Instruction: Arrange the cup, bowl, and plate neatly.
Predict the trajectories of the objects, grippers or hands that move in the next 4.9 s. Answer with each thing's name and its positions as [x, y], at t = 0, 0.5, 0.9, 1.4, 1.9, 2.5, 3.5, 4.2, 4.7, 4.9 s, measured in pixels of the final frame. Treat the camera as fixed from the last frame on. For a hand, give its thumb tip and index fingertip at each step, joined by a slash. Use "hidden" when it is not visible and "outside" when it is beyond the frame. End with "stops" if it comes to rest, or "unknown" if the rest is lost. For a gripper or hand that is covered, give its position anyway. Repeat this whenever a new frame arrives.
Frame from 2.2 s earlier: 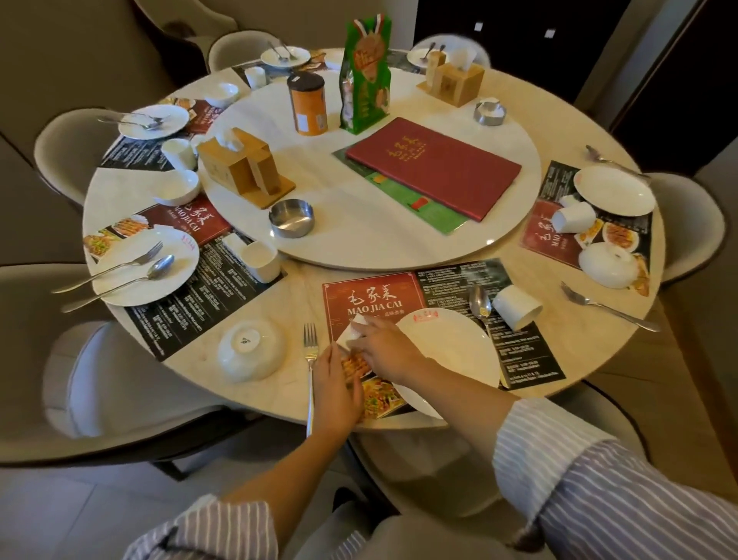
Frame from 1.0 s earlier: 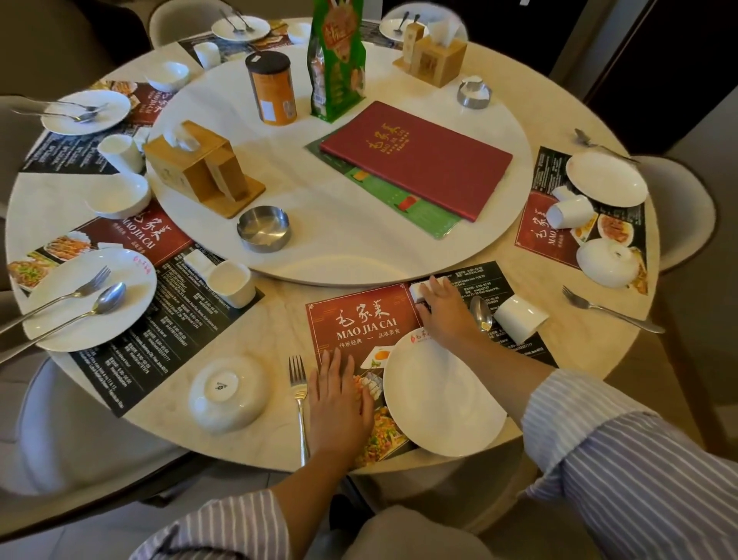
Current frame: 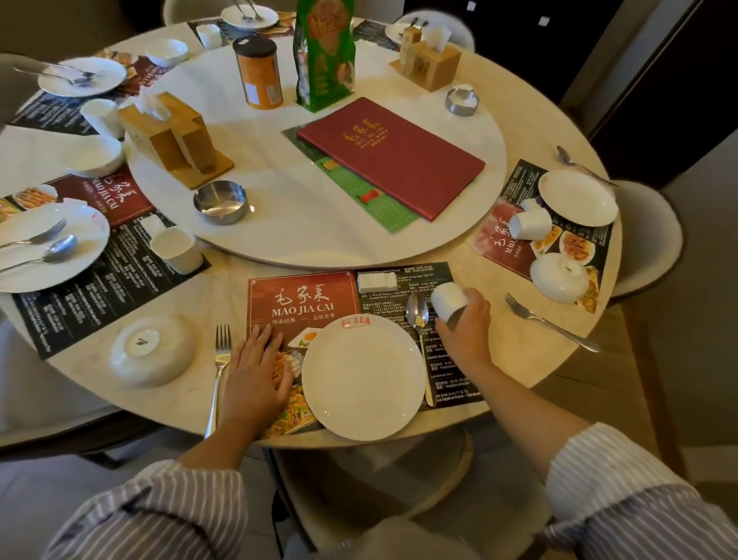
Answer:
small white cup: [450, 303] [436, 259] [440, 261] stops
metal spoon: [421, 335] [421, 335] [421, 335] [421, 335] [424, 353] [385, 410] [387, 417] [387, 407] [385, 396] [384, 389]
metal fork: [219, 372] [219, 372] [219, 372] [219, 372] [223, 345] [220, 369] [320, 382] [352, 390] stops
left hand: [288, 364]/[277, 334] [289, 364]/[276, 334] [289, 364]/[277, 334] [288, 365]/[275, 340] [245, 381]/[236, 361] [216, 410]/[207, 397] [322, 416]/[322, 417] [361, 424]/[349, 416] [362, 426]/[350, 410] [361, 425]/[348, 408]
right hand: [438, 324]/[464, 292] [422, 267]/[448, 240] [420, 269]/[460, 241] [425, 348]/[430, 349] [426, 343]/[430, 350] [388, 373]/[385, 386] [389, 402]/[384, 412] [381, 414]/[385, 415] [381, 411]/[388, 412] [381, 407]/[385, 401]

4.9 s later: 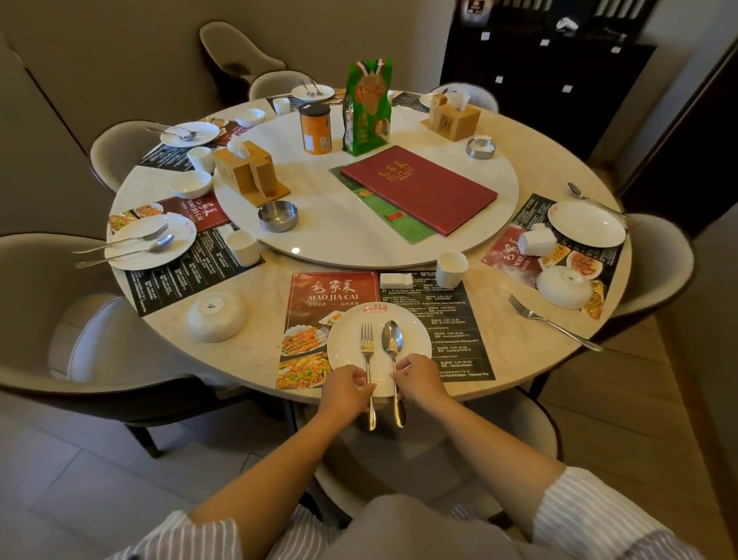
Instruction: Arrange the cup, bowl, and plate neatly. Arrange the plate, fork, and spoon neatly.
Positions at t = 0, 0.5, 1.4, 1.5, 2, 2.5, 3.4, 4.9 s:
small white bowl: [216, 315] [216, 315] [219, 315] [218, 315] [222, 293] [272, 289] [302, 278] [301, 276]
left hand: [372, 383]/[362, 371] [297, 326]/[292, 328] [202, 305]/[190, 314] [202, 306]/[190, 314] [193, 274]/[212, 303] [243, 293]/[253, 298] [279, 280]/[277, 281] [593, 423]/[575, 396]
right hand: [390, 372]/[395, 369] [336, 325]/[337, 334] [247, 317]/[242, 315] [246, 312]/[240, 312] [236, 286]/[234, 284] [280, 289]/[298, 275] [322, 282]/[327, 274] [661, 429]/[654, 408]

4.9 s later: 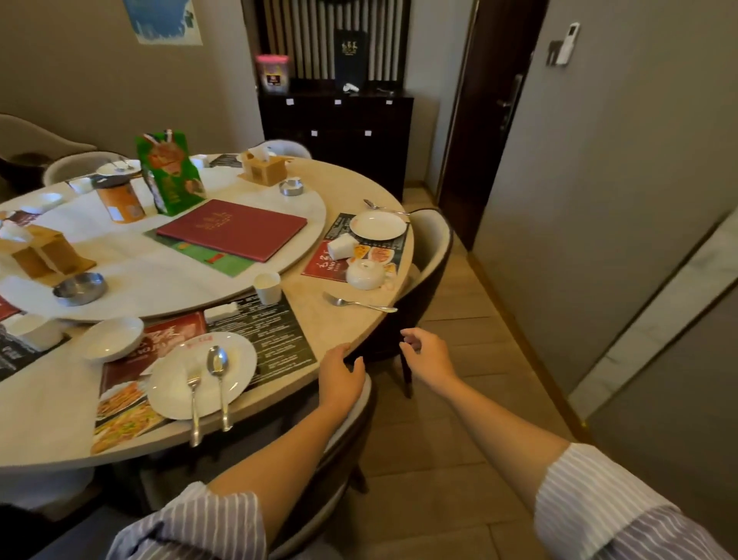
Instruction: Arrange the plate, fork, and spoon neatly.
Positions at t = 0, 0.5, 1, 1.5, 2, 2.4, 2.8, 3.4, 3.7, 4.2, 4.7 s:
white plate with red logo: [378, 225] [378, 225] [378, 225] [378, 225] [379, 227] [379, 231] [384, 237] stops
left hand: [360, 355]/[350, 343] [401, 312]/[395, 305] [392, 248]/[389, 247] [378, 240]/[374, 240] [382, 231]/[377, 235] [383, 236]/[374, 238] [388, 245]/[386, 241] [391, 248]/[390, 245] [390, 248]/[384, 252] stops
right hand: [403, 341]/[402, 330] [429, 299]/[425, 297] [422, 241]/[417, 243] [397, 223]/[395, 228] [400, 217]/[399, 214] [392, 218]/[389, 216] [392, 222]/[388, 224] [391, 227]/[392, 229] [393, 210]/[394, 211] [404, 213]/[403, 213] [405, 223]/[404, 224]

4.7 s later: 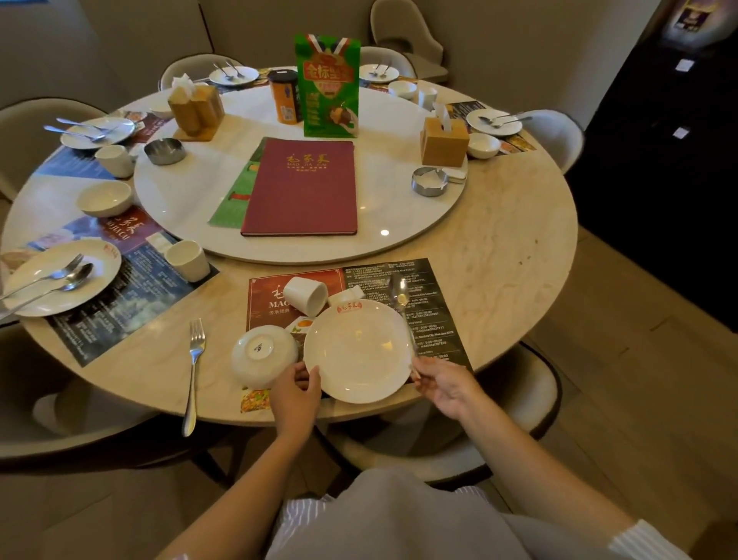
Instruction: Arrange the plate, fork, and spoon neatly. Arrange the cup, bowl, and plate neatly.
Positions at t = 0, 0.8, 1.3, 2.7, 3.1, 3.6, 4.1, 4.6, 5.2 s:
metal spoon: [405, 314] [370, 352] stops
metal fork: [195, 366] [195, 362] [196, 367] [347, 358] [349, 358] [353, 368] stops
small white cup: [306, 296] [306, 296] [306, 296] [306, 296] [306, 296] [306, 296] [304, 294] [340, 258] [411, 258]
left hand: [317, 366]/[315, 365] [216, 384]/[205, 379] [201, 415]/[189, 421] [354, 413]/[352, 415] [356, 412]/[355, 414] [321, 374]/[312, 379] [286, 301]/[276, 294] [306, 302]/[281, 276] [314, 302]/[286, 273]
right hand: [409, 365]/[409, 364] [376, 404]/[375, 403] [376, 405]/[374, 406] [374, 401]/[374, 405] [376, 402]/[374, 404] [402, 345]/[414, 343] [296, 311]/[318, 276] [332, 267]/[350, 235] [410, 262]/[409, 236]

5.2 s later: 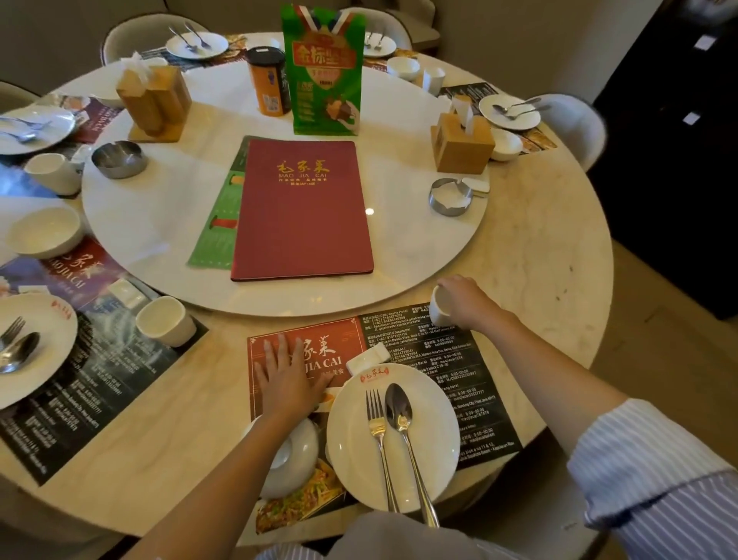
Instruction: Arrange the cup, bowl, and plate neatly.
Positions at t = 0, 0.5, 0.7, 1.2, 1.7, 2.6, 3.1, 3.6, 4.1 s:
white chopstick rest: [368, 359] [368, 359] [356, 364] [380, 325] [385, 325] [396, 326] stops
small white bowl: [287, 457] [287, 457] [287, 457] [287, 457] [287, 457] [275, 446] [266, 445] [269, 380] [265, 356]
left hand: [331, 369]/[294, 331] [332, 369]/[294, 332] [334, 369]/[294, 332] [333, 369]/[295, 331] [296, 393]/[269, 379] [308, 461]/[238, 421] [224, 422]/[243, 443] [247, 396]/[243, 389] [251, 374]/[234, 363]
right hand: [444, 318]/[439, 280] [385, 335]/[380, 305] [340, 378]/[356, 346] [373, 326]/[393, 316] [364, 324]/[382, 301] [280, 404]/[293, 413] [274, 435]/[274, 431] [294, 382]/[297, 362] [292, 356]/[296, 334]

